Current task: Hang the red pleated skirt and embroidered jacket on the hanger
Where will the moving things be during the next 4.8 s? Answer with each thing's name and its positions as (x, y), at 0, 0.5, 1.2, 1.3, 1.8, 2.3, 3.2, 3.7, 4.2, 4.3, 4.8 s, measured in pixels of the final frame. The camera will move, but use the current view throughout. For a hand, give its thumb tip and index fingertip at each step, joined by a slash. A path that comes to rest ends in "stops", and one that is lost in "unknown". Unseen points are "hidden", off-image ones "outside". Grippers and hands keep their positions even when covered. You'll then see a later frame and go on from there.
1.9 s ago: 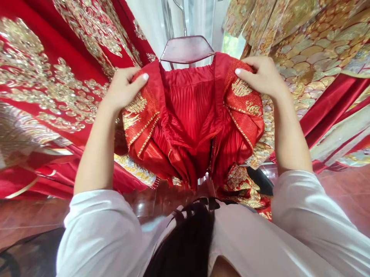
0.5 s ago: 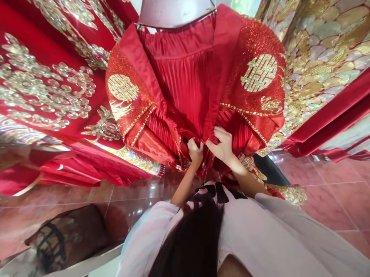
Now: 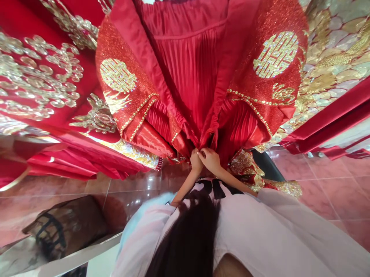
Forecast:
left hand: (197, 152)/(201, 154) (198, 153)/(203, 156) (197, 140)/(198, 141) (198, 138)/(199, 141) (199, 142)/(201, 143) (198, 141)/(199, 145) (197, 147)/(205, 154) (195, 140)/(199, 142) (200, 134)/(191, 135) (197, 135)/(189, 136) (118, 148)/(128, 152)
right hand: (199, 153)/(200, 154) (199, 152)/(201, 157) (198, 139)/(199, 145) (198, 135)/(201, 142) (195, 128)/(198, 135) (202, 148)/(206, 155) (198, 140)/(200, 149) (199, 144)/(200, 150) (201, 143)/(202, 150) (201, 143)/(203, 149) (204, 143)/(206, 149)

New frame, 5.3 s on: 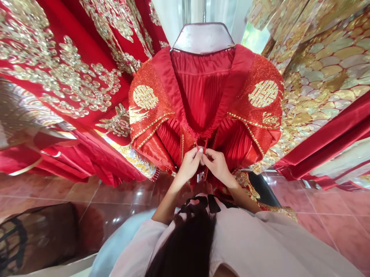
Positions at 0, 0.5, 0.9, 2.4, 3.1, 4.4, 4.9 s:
red pleated skirt: (203, 119) (200, 122) (200, 123) (201, 126) (199, 125) (198, 122) (194, 113)
left hand: (202, 148)/(204, 154) (147, 121)/(145, 132) (191, 123)/(183, 120) (168, 82)/(168, 84) (206, 80)/(198, 83) (169, 62)/(156, 71) (152, 61)/(140, 76)
right hand: (201, 154)/(203, 161) (238, 123)/(240, 130) (217, 121)/(218, 121) (222, 91)/(225, 88) (201, 83)/(196, 81) (255, 71)/(257, 65) (274, 60)/(262, 77)

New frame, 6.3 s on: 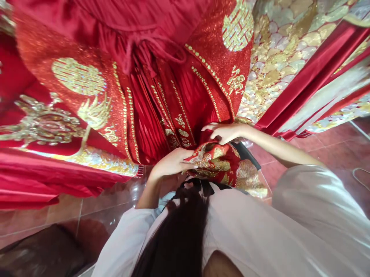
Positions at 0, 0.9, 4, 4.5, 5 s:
red gold-embroidered jacket: (223, 163) (77, 157) hidden hidden hidden
left hand: (199, 166)/(196, 166) outside outside outside outside

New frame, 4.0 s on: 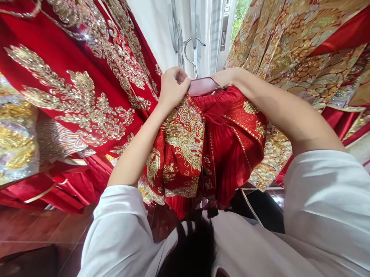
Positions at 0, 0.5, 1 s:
clothes hanger with metal hook: (201, 85) (208, 85) (215, 84)
left hand: (193, 84)/(194, 76) (213, 71)/(213, 73) (217, 74)/(212, 75)

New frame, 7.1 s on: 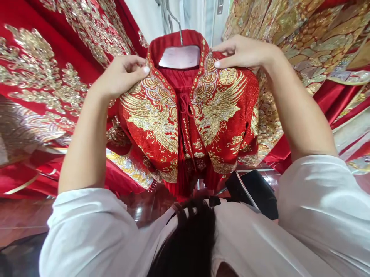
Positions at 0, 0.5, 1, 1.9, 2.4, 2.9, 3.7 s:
left hand: (151, 66)/(149, 79) (152, 55)/(140, 73) (180, 111)/(156, 95) (192, 156)/(194, 148) unknown
right hand: (212, 68)/(204, 69) (219, 61)/(216, 74) (203, 115)/(220, 98) (193, 142)/(192, 143) (214, 172)/(217, 171) (209, 176)/(211, 174) (198, 176)/(202, 171)

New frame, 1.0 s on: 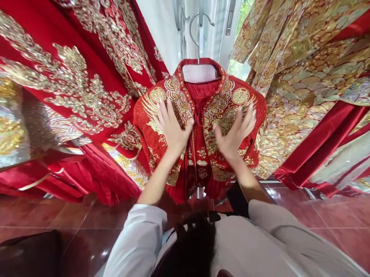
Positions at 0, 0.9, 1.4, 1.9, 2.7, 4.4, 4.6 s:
left hand: (195, 121)/(173, 104) (200, 163)/(201, 156) unknown
right hand: (216, 125)/(234, 110) (203, 150)/(201, 151) (220, 181)/(223, 181) (215, 185)/(217, 183) (205, 185)/(209, 180) (198, 182)/(203, 186) (199, 174)/(204, 177)

